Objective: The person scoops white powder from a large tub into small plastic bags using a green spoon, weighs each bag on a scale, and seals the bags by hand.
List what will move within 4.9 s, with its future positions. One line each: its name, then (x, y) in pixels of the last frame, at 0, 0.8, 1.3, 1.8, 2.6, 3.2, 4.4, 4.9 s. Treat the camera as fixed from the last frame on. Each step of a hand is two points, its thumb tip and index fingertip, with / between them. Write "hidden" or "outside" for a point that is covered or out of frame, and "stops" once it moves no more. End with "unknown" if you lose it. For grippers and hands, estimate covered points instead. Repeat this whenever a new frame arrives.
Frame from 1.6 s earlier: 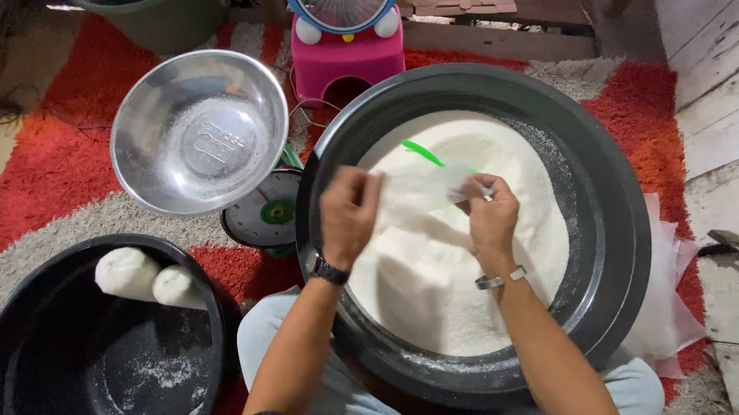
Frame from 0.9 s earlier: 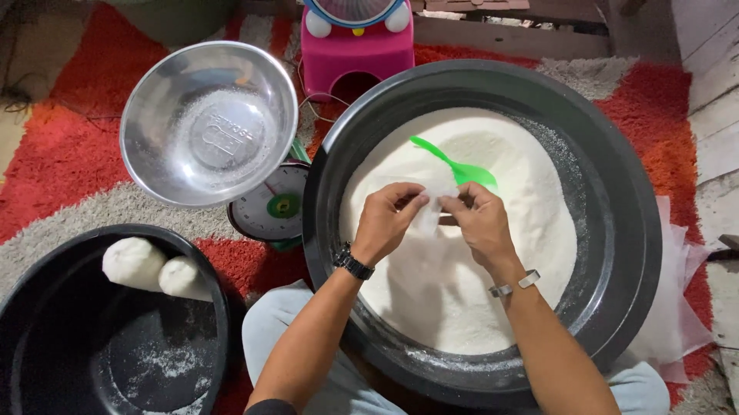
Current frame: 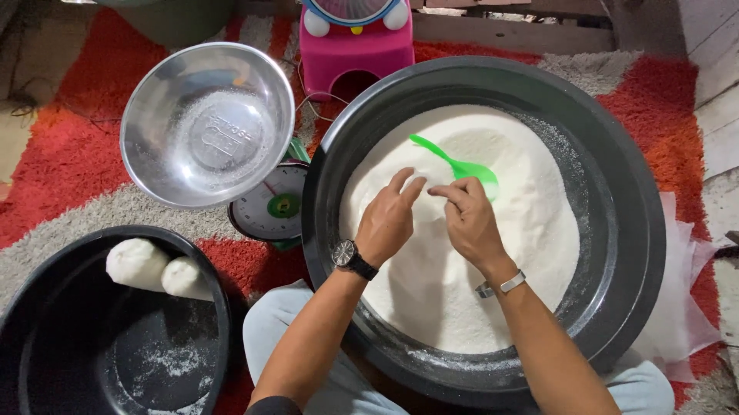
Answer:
small clear plastic bag: (426, 205) (422, 206) (423, 208) (417, 197) (420, 183) (430, 186) (430, 187) (422, 184)
green plastic spoon: (455, 165) (455, 165) (450, 170) (470, 177) (544, 169) (511, 179) (527, 143) (489, 166)
left hand: (399, 202)/(422, 181) (399, 213)/(413, 174) (402, 219)/(415, 180) (403, 208)/(406, 171) (413, 196)/(409, 155) (420, 199)/(416, 158) (418, 203)/(420, 171) (424, 203)/(424, 162)
right hand: (455, 204)/(429, 192) (473, 175)/(474, 153) (457, 193)/(452, 172) (484, 174)/(471, 173) (540, 176)/(539, 164) (506, 175)/(507, 170) (542, 136)/(537, 138) (502, 159)/(502, 159)

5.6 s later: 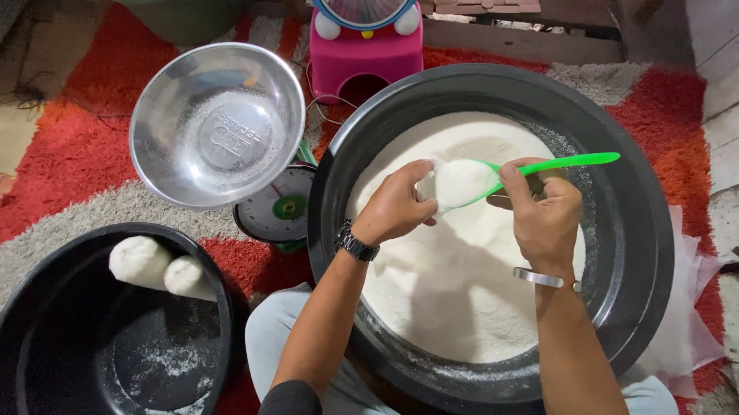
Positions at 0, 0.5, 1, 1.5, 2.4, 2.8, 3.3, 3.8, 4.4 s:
small clear plastic bag: (430, 188) (429, 189) (428, 189) (428, 189) (428, 190) (428, 190) (439, 184) stops
green plastic spoon: (508, 174) (507, 175) (500, 176) (495, 176) (493, 179) (490, 181) (547, 158) (499, 185) (525, 171)
right hand: (505, 165)/(504, 168) (503, 165)/(503, 167) (491, 169)/(494, 169) (488, 172)/(493, 173) (480, 178)/(491, 175) (476, 182)/(489, 173) (544, 157)/(551, 148) (484, 190)/(485, 192) (539, 162)/(540, 162)

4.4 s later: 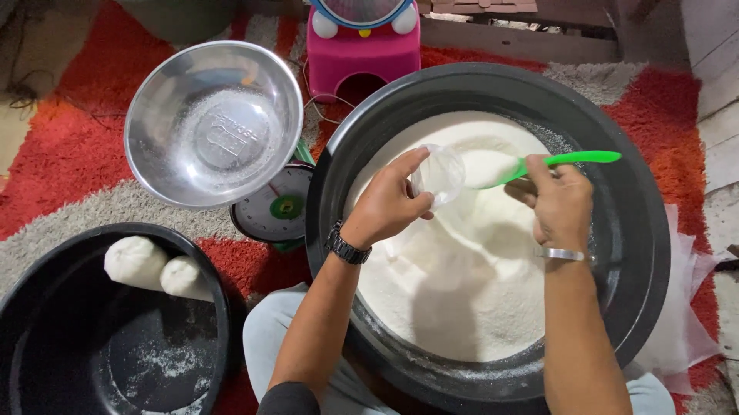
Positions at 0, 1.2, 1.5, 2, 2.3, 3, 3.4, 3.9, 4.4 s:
green plastic spoon: (522, 168) (509, 170) (509, 171) (505, 173) (501, 174) (497, 176) (495, 177) stops
right hand: (536, 159)/(537, 160) (515, 164)/(515, 165) (515, 164)/(514, 165) (500, 166)/(505, 167) (499, 169)/(503, 167) (491, 172)/(498, 169) (488, 175)/(496, 171) (490, 175)/(499, 168) (478, 181)/(493, 172)

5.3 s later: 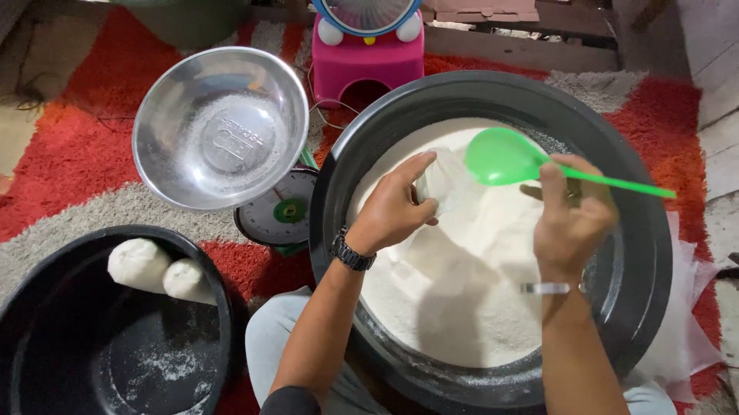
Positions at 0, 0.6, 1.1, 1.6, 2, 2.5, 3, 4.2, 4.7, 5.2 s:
green plastic spoon: (547, 167) (494, 191) (518, 175) (553, 140) (522, 150) (519, 152) (516, 154) (513, 153) stops
left hand: (425, 208)/(434, 160) (431, 201)/(435, 145) (428, 202)/(430, 146) (426, 204)/(430, 150) (428, 204)/(433, 155) stops
right hand: (545, 167)/(553, 158) (482, 195)/(482, 196) (525, 166)/(529, 169) (568, 134)/(565, 134) (521, 145)/(522, 143) (513, 148)/(517, 148) (508, 154)/(513, 150) (502, 157)/(510, 148) (495, 159)/(502, 152) (495, 161)/(502, 151)

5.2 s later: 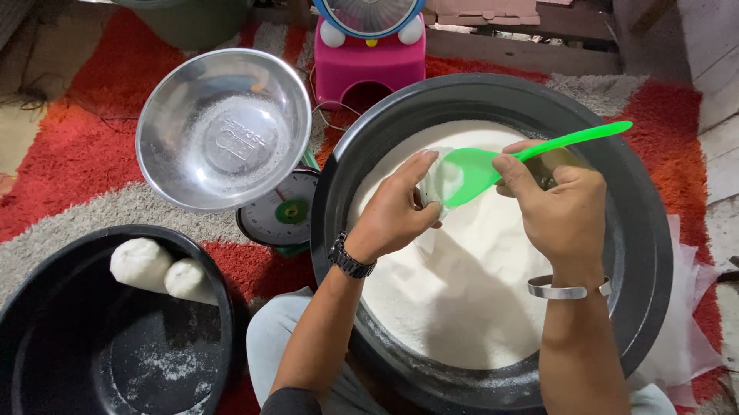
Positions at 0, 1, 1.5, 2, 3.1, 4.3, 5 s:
green plastic spoon: (514, 159) (537, 167) (591, 167) (503, 192) (555, 140) (516, 156) (511, 161)
right hand: (500, 164)/(506, 154) (532, 162)/(534, 162) (588, 166)/(588, 165) (489, 199)/(490, 198) (573, 133)/(567, 133) (509, 156)/(508, 153) (501, 162)/(503, 159)

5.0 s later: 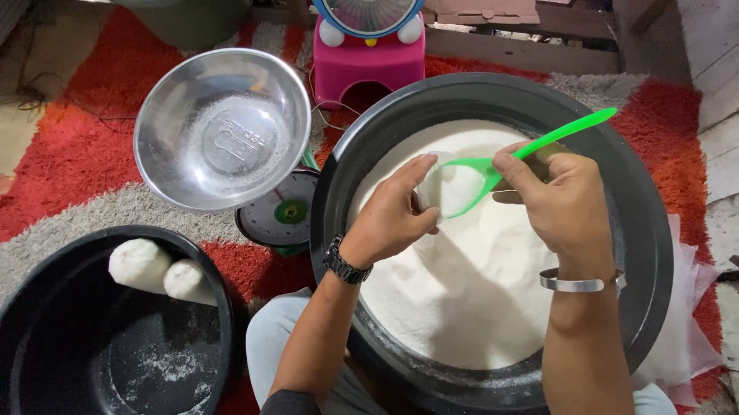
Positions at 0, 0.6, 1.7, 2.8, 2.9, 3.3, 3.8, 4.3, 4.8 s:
green plastic spoon: (510, 159) (510, 158) (505, 162) (529, 172) (540, 170) (500, 184) (495, 191) (546, 149) (535, 150)
right hand: (500, 160)/(502, 157) (499, 160)/(501, 155) (492, 168)/(494, 163) (525, 169)/(528, 170) (537, 165)/(542, 166) (489, 185)/(489, 186) (489, 189)/(491, 191) (555, 143)/(551, 144) (545, 142)/(538, 144)

